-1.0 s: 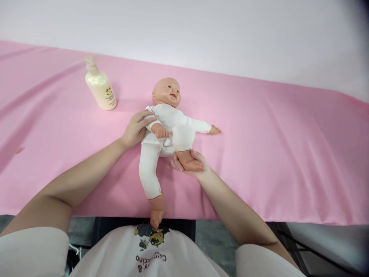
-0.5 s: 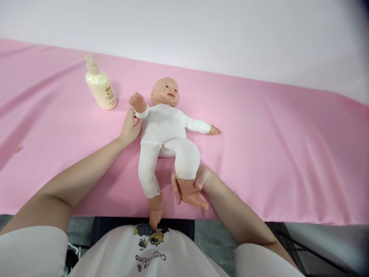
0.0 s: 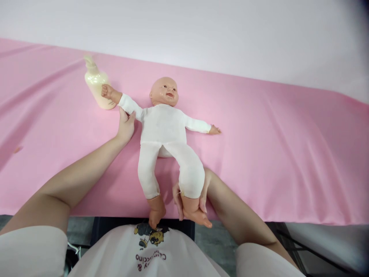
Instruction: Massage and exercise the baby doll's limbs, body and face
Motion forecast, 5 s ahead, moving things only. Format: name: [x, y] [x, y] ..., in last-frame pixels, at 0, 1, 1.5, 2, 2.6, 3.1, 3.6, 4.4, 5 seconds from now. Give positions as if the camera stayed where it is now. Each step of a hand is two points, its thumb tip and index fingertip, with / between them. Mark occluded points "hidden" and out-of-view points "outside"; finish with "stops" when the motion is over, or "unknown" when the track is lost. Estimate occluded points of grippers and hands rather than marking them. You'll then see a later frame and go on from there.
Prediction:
left hand: [135, 112]/[128, 99] [149, 121]/[153, 115] [135, 111]/[129, 101] [142, 117]/[141, 106] [148, 121]/[154, 116] [138, 113]/[134, 103] [135, 111]/[131, 101] [146, 122]/[154, 116] [134, 111]/[129, 103]
right hand: [207, 213]/[181, 210] [192, 149]/[176, 158] [205, 204]/[183, 204] [188, 181]/[178, 189] [189, 146]/[176, 158] [208, 199]/[188, 205] [218, 205]/[196, 208] [191, 146]/[177, 154] [206, 200]/[181, 195]

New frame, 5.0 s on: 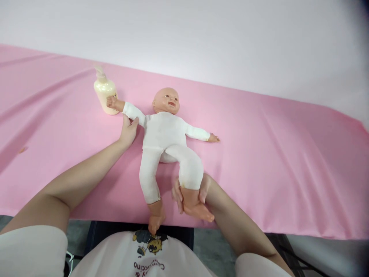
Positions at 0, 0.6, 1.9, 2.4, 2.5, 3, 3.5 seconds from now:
left hand: [138, 117]/[133, 109] [141, 119]/[139, 113] [134, 115]/[130, 108] [144, 123]/[144, 112] [148, 126]/[151, 116] [149, 127]/[151, 117] [134, 113]/[130, 111]
right hand: [205, 206]/[180, 201] [224, 208]/[202, 211] [196, 215]/[183, 212] [214, 177]/[190, 184] [202, 163]/[182, 172] [196, 166]/[178, 172] [191, 210]/[176, 210]

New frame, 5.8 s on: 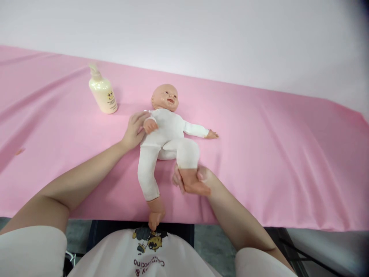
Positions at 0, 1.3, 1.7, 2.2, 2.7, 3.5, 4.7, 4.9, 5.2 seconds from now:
left hand: [148, 127]/[151, 117] [128, 111]/[128, 108] [148, 130]/[155, 123] [146, 122]/[143, 111] [128, 110]/[126, 111] [150, 128]/[156, 123] [142, 121]/[141, 111] [146, 126]/[151, 117] [146, 127]/[152, 119]
right hand: [174, 162]/[165, 167] [205, 207]/[180, 200] [185, 157]/[173, 165] [194, 177]/[174, 179] [196, 212]/[176, 204] [181, 156]/[170, 163] [203, 185]/[182, 188] [186, 164]/[174, 170] [176, 159]/[168, 161]

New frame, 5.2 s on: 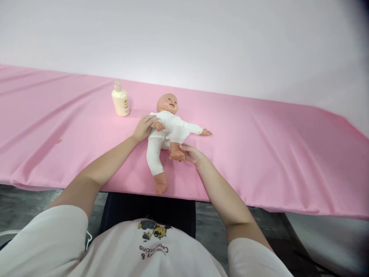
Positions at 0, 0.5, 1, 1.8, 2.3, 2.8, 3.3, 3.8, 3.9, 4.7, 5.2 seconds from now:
left hand: [153, 125]/[158, 119] [139, 114]/[130, 108] [116, 116]/[114, 110] [153, 126]/[160, 121] [163, 175]/[150, 151] [155, 168]/[147, 153] [162, 164]/[157, 146] [162, 131]/[158, 123] [161, 134]/[158, 125] unknown
right hand: [176, 146]/[171, 150] [178, 161]/[172, 158] [184, 134]/[181, 137] [199, 121]/[195, 120] [198, 121]/[194, 119] [196, 121]/[195, 118] [193, 121]/[197, 117] [179, 127]/[178, 123] [179, 128]/[177, 124] [197, 123]/[194, 121] [182, 125]/[185, 118]

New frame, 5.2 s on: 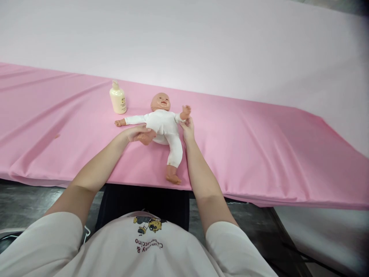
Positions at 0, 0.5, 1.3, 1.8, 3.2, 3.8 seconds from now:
left hand: [154, 130]/[155, 134] [143, 152]/[153, 150] [149, 140]/[154, 143] unknown
right hand: [176, 122]/[179, 116] [177, 121]/[180, 116] [181, 120]/[184, 114] [176, 122]/[178, 117] [182, 120]/[185, 117] [188, 118]/[189, 115]

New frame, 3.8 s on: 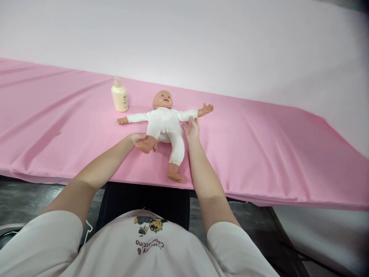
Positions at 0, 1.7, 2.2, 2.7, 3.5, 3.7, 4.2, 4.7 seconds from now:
right hand: [190, 117]/[190, 114] [187, 117]/[187, 114] [176, 122]/[177, 116] [193, 119]/[190, 119] [175, 122]/[175, 117] [180, 120]/[181, 116] unknown

